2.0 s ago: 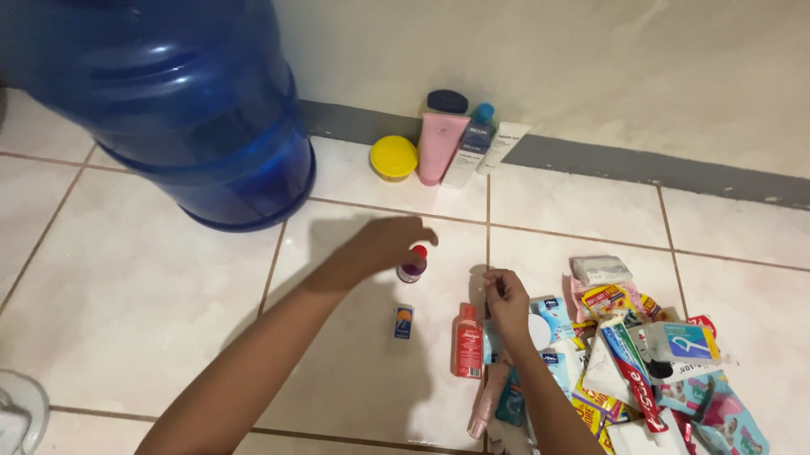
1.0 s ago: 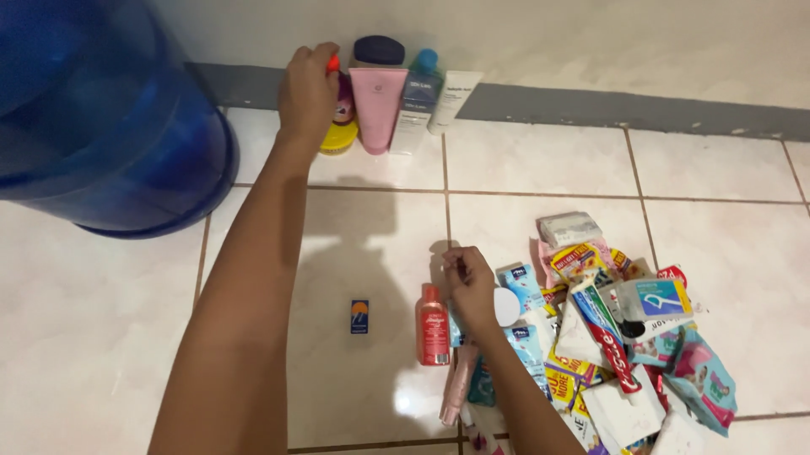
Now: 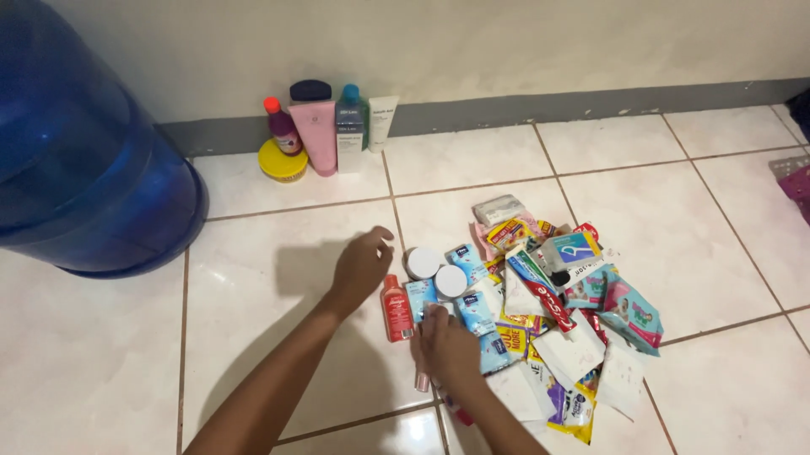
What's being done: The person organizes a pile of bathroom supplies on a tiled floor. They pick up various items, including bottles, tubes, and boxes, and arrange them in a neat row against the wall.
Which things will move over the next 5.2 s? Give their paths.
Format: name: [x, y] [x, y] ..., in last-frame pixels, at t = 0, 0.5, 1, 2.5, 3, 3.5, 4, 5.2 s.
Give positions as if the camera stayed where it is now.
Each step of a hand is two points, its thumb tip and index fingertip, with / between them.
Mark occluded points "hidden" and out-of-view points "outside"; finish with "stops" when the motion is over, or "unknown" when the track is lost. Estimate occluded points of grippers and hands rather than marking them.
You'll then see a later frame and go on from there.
slim pale pink tube: [425, 351] [429, 300] [430, 249] hidden [371, 129] stops
small coral-red bottle: [396, 310] [396, 310] [396, 310] [396, 310] [396, 310] [396, 310] [396, 310] [406, 275]
white roll-on deodorant with pink cap: [458, 411] [458, 411] [458, 411] [458, 411] [458, 411] [458, 411] [449, 365] [368, 291]
left hand: [390, 248]/[390, 238] [411, 262]/[413, 257] [430, 234]/[427, 226] [378, 107]/[377, 103] [410, 161]/[419, 144] [443, 358]/[454, 351] [440, 356]/[448, 350] [384, 263]/[387, 274]
right hand: [419, 330]/[435, 311] [424, 299]/[448, 269] [423, 258]/[435, 235] [437, 281]/[431, 257] [470, 281]/[465, 259] [475, 329]/[474, 304] [472, 328]/[476, 302] [399, 308]/[410, 282]

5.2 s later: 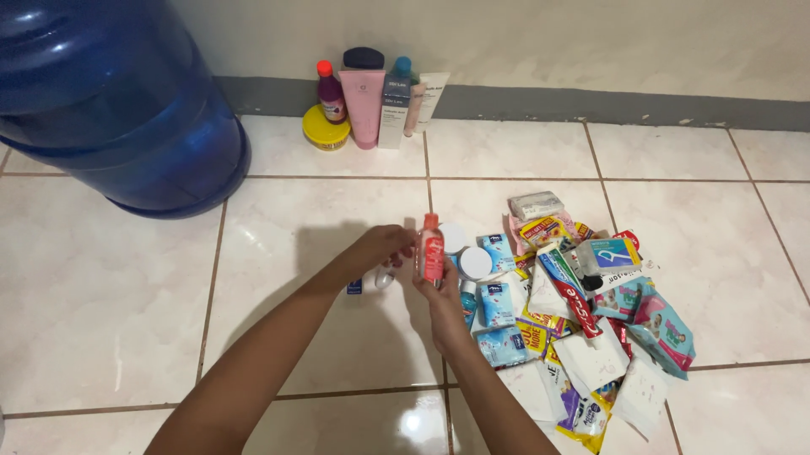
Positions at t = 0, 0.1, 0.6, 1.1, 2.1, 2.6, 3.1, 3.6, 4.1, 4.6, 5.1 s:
small coral-red bottle: [430, 250] [429, 246] [373, 182] [360, 138] [360, 136] stops
small blue mouthwash bottle: [468, 305] [468, 305] [468, 305] [468, 305] [468, 305] [459, 305] [421, 323] [431, 287] [453, 253] [453, 246] [443, 246]
left hand: [411, 235]/[411, 247] [418, 247]/[417, 247] [372, 194]/[367, 180] [360, 147]/[354, 130] [345, 151]/[346, 134] [341, 176]/[334, 159] [370, 200]/[373, 195] [450, 248]/[432, 243] [467, 247]/[444, 236] [444, 207]/[444, 218] [443, 222]/[440, 215]
right hand: [420, 281]/[433, 258] [413, 276]/[439, 246] [455, 273]/[465, 239] [452, 272]/[464, 235] [451, 271]/[463, 236] [456, 312]/[477, 292] [418, 333]/[427, 308] [421, 298]/[441, 256] [435, 274]/[467, 236] [436, 267]/[469, 229] [436, 263]/[454, 232]

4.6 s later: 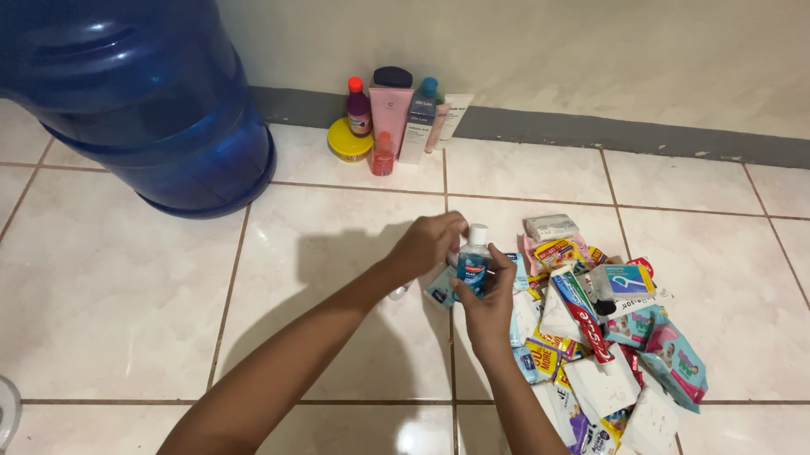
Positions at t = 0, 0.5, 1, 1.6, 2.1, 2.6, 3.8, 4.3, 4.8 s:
white roll-on deodorant with pink cap: [400, 289] [400, 289] [400, 289] [400, 289] [400, 289] [400, 289] [400, 289] [400, 289] [411, 271]
small blue mouthwash bottle: [473, 262] [464, 262] [397, 171] [391, 158] [388, 161] [383, 160] stops
left hand: [466, 224]/[465, 235] [463, 239]/[460, 232] [403, 167]/[397, 155] [391, 154]/[391, 141] [389, 158]/[388, 140] [385, 159]/[379, 134] [383, 174]/[369, 155] [367, 166]/[367, 155] [419, 270]/[404, 263]

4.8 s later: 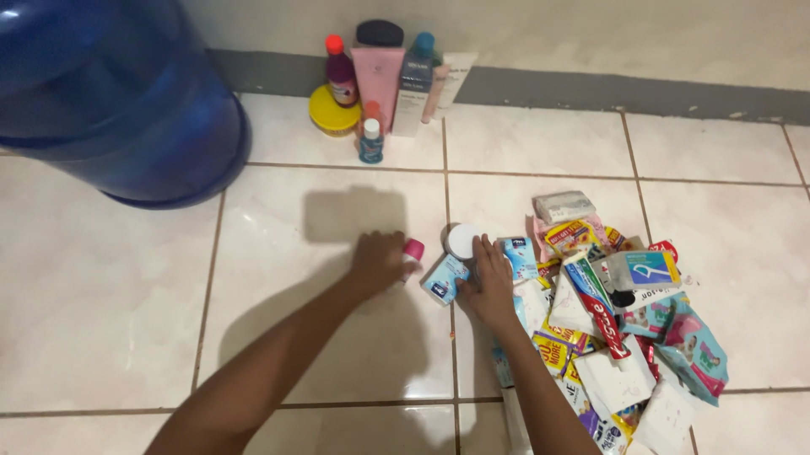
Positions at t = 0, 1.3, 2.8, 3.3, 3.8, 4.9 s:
white roll-on deodorant with pink cap: [408, 258] [450, 209] hidden [430, 122] stops
left hand: [415, 261]/[399, 254] [444, 205]/[453, 184] [438, 107]/[438, 98] [434, 209]/[446, 200] [345, 267]/[377, 262] [451, 253]/[478, 233]
right hand: [458, 285]/[478, 239] [483, 281]/[482, 261] [483, 281]/[478, 249] [480, 282]/[471, 251] [472, 279]/[463, 257] [491, 320]/[508, 288]

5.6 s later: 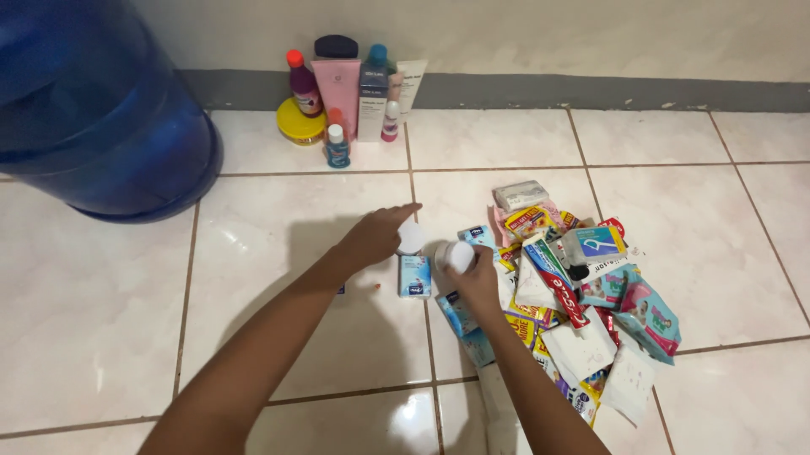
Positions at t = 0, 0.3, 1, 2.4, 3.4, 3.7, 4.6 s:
small jar with white lid: [456, 258] [456, 237] [461, 243] [405, 211] hidden hidden [362, 148]
left hand: [395, 237]/[419, 207] [425, 219]/[430, 205] [446, 231]/[451, 228] [400, 231]/[411, 196] [373, 147]/[373, 138] [375, 146]/[373, 136] [387, 247]/[395, 215]
right hand: [443, 262]/[463, 246] [484, 222]/[446, 228] [489, 224]/[450, 220] [416, 253]/[422, 226] [418, 259]/[408, 235] [419, 262]/[408, 236] [426, 262]/[432, 235]

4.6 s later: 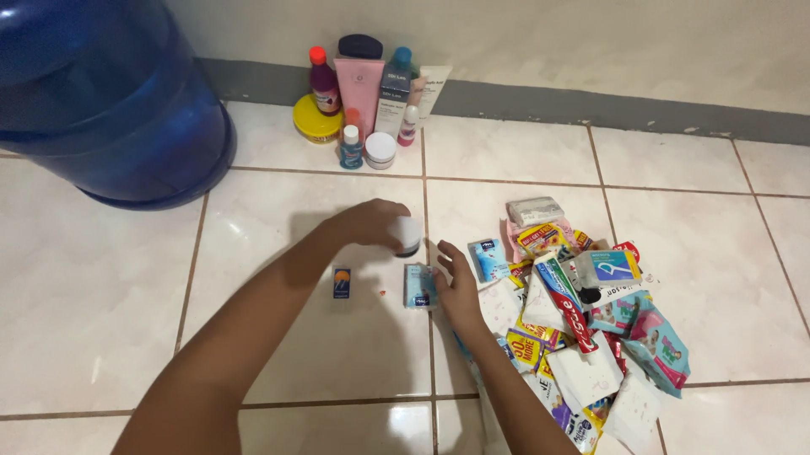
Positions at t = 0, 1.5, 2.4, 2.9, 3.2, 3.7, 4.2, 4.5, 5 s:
small jar with white lid and dark label: [405, 236] [384, 133] [385, 131] [386, 129] [383, 132] [378, 138] stops
small navy and orange box: [342, 282] [342, 282] [342, 282] [342, 282] [342, 282] [342, 282] [342, 266] [395, 261] [457, 288]
left hand: [397, 252]/[407, 220] [383, 152]/[392, 132] [384, 138]/[391, 128] [386, 138]/[397, 125] [390, 137]/[392, 130] [351, 253]/[373, 246] [341, 282]/[346, 262] [405, 267]/[395, 232] [467, 264]/[460, 259]
right hand: [435, 272]/[443, 244] [413, 308]/[409, 267] [413, 309]/[409, 266] [412, 310]/[408, 266] [413, 311]/[409, 267] [414, 310]/[409, 269] [412, 307]/[413, 268] [397, 291]/[415, 255] [464, 295]/[469, 276]

